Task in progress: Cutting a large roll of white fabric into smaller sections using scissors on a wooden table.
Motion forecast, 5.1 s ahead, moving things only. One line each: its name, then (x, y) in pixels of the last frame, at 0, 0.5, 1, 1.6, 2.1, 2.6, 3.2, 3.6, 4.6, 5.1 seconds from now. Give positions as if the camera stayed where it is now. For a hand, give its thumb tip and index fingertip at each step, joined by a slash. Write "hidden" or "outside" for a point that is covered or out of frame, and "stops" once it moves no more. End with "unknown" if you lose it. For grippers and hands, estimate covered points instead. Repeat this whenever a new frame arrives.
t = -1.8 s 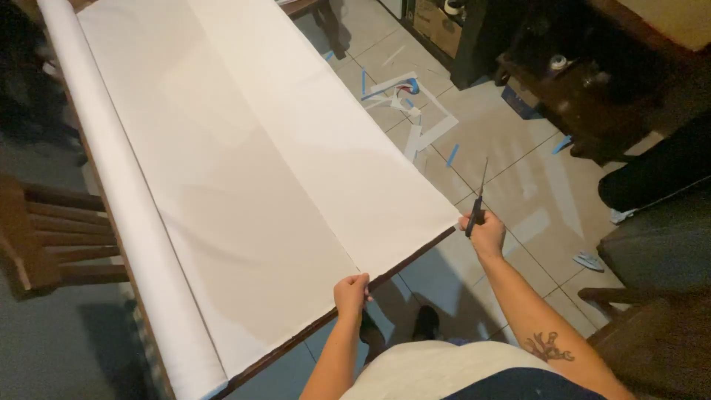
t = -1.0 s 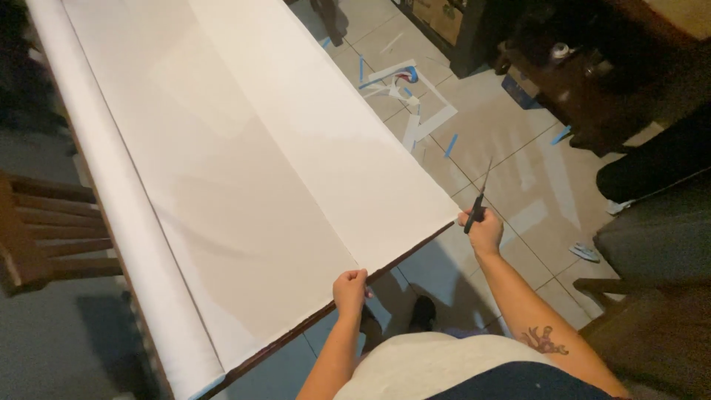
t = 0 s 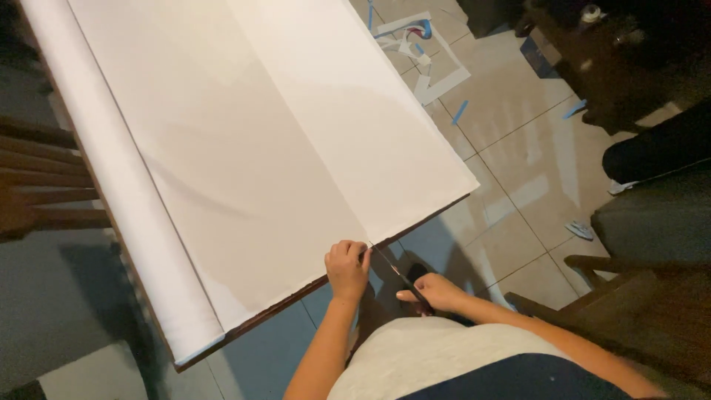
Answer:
red and black scissors: (401, 277) (390, 274) (386, 273) (381, 266) (378, 258) (373, 252) (368, 244) (403, 226) (385, 178) (385, 178)
white fabric on a roll: (244, 131) (244, 127) (242, 119) (240, 103) (242, 90) (237, 86) (235, 88) (232, 91) (223, 90) (224, 90)
left hand: (370, 251)/(363, 251) (368, 249)/(367, 248) (367, 250)/(367, 249) (367, 248)/(367, 250) (367, 250)/(366, 249) (367, 251)/(365, 251) (367, 251)/(364, 253) (347, 241)/(345, 241) (336, 233)/(334, 231) (330, 235)/(329, 232)
right hand: (397, 297)/(417, 304) (382, 291)/(402, 299) (389, 289)/(392, 300) (388, 276)/(387, 292) (384, 270)/(382, 285) (381, 264)/(377, 279) (378, 263)/(382, 278) (398, 249)/(423, 252) (352, 217)/(360, 217) (355, 214)/(364, 212)

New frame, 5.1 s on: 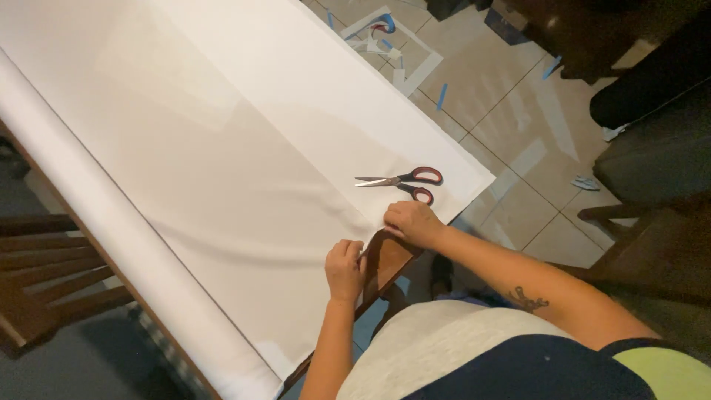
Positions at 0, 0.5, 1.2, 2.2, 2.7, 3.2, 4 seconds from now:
left hand: (362, 253)/(361, 250) (374, 253)/(375, 252) (382, 250)/(373, 241) (367, 235)/(360, 220) (376, 220)/(376, 229) stops
right hand: (383, 226)/(391, 222) (381, 237)/(388, 249) (378, 228)/(387, 236) (379, 234)/(382, 234) (380, 230)/(384, 231) stops

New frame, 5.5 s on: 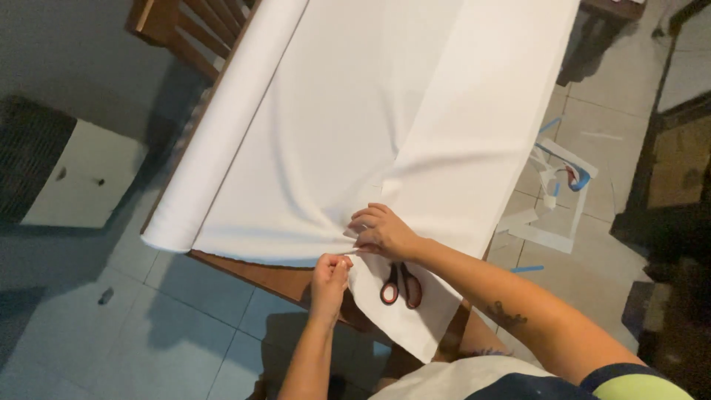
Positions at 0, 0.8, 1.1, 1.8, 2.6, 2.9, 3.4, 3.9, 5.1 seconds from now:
white fabric on a roll: (389, 117) (426, 94) (414, 94) (412, 102) (404, 99) (406, 98) (408, 100) (408, 98) (411, 95)
left hand: (344, 262)/(349, 264) (359, 267)/(354, 243) (349, 256)/(352, 257) (350, 244)/(355, 248) (347, 242)/(350, 245) (367, 238)/(364, 240) (350, 238)/(355, 239) (349, 243)/(356, 242) (350, 237)/(327, 215)
right hand: (355, 252)/(358, 245) (364, 256)/(367, 248) (364, 257)/(365, 248) (368, 248)/(363, 243) (359, 228)/(361, 225) (361, 230)/(363, 224) (358, 233)/(360, 224) (378, 217)/(376, 213) (364, 219)/(371, 209)

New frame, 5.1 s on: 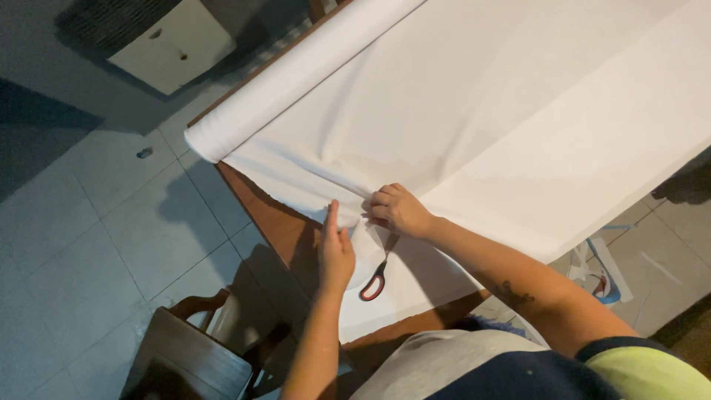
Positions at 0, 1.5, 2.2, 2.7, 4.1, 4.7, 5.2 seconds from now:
white fabric on a roll: (472, 136) (507, 89) (488, 90) (496, 85) (496, 90) stops
left hand: (344, 230)/(334, 201) (342, 233)/(348, 249) (351, 211)/(340, 194) (356, 205)/(355, 183) (355, 202)/(359, 209) (365, 209)/(363, 212) (370, 210)/(364, 221)
right hand: (365, 221)/(377, 216) (407, 192)/(411, 183) (377, 200)/(377, 194) (394, 191)/(399, 181) (395, 188)/(401, 183) (380, 191)/(382, 185) (419, 181)/(419, 167)

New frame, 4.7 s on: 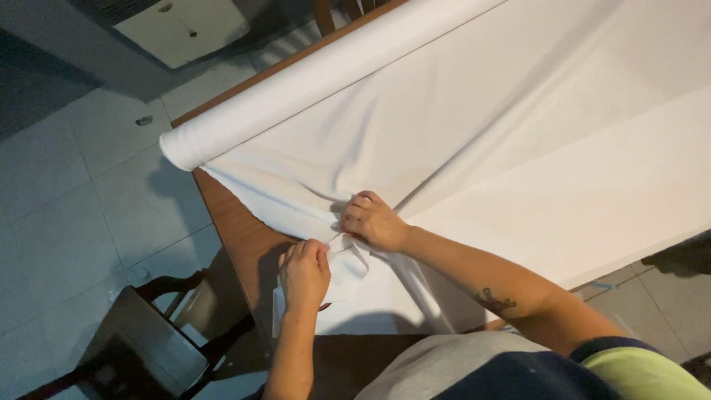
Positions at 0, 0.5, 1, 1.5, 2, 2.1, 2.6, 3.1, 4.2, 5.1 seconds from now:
white fabric on a roll: (475, 158) (481, 158) (478, 158) (477, 153) (474, 154) (474, 154) (476, 157) (487, 148) (514, 125) (488, 144)
left hand: (324, 250)/(321, 253) (330, 249)/(322, 259) (320, 247)/(316, 258) (313, 247)/(311, 258) (321, 238)/(319, 250) (325, 238)/(322, 250) (331, 232)/(314, 205) (330, 226)/(339, 224) (323, 242)/(327, 246) (323, 241)/(324, 243)
right hand: (341, 235)/(346, 228) (389, 225)/(391, 212) (387, 222)/(397, 215) (396, 218)/(401, 200) (362, 219)/(362, 210) (333, 247)/(328, 227) (349, 222)/(351, 216) (448, 181)/(449, 178) (463, 177)/(468, 174) (345, 234)/(350, 224)

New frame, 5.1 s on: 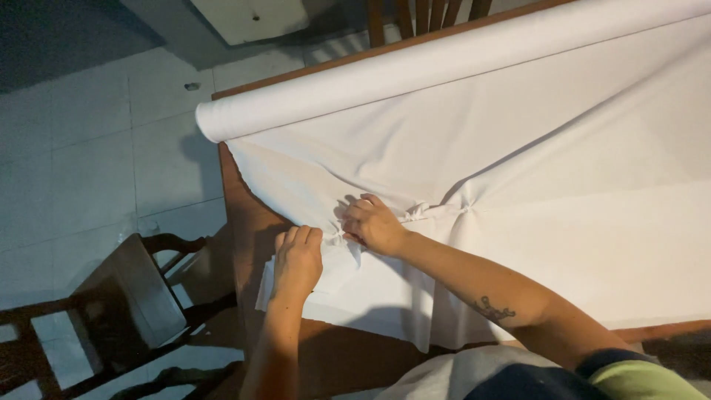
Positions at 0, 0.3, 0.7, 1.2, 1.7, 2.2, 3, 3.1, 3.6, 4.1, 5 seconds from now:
white fabric on a roll: (500, 187) (495, 184) (489, 184) (513, 169) (516, 169) (518, 168) (507, 172) stops
left hand: (317, 238)/(318, 240) (316, 235)/(317, 240) (313, 236)/(310, 245) (325, 225)/(316, 250) (317, 218)/(314, 240) (307, 232)/(305, 246) (303, 232)/(297, 251) (296, 230)/(291, 247) (282, 232)/(282, 248) (353, 235)/(359, 227) unknown
right hand: (341, 237)/(348, 228) (359, 227)/(361, 211) (356, 216)/(357, 212) (478, 194)/(483, 182) (475, 195)/(485, 189) (508, 200)/(515, 189) (359, 228)/(364, 215) (388, 212)/(392, 202) (370, 206)/(374, 200) (371, 238)/(370, 223) (393, 305)/(381, 277)

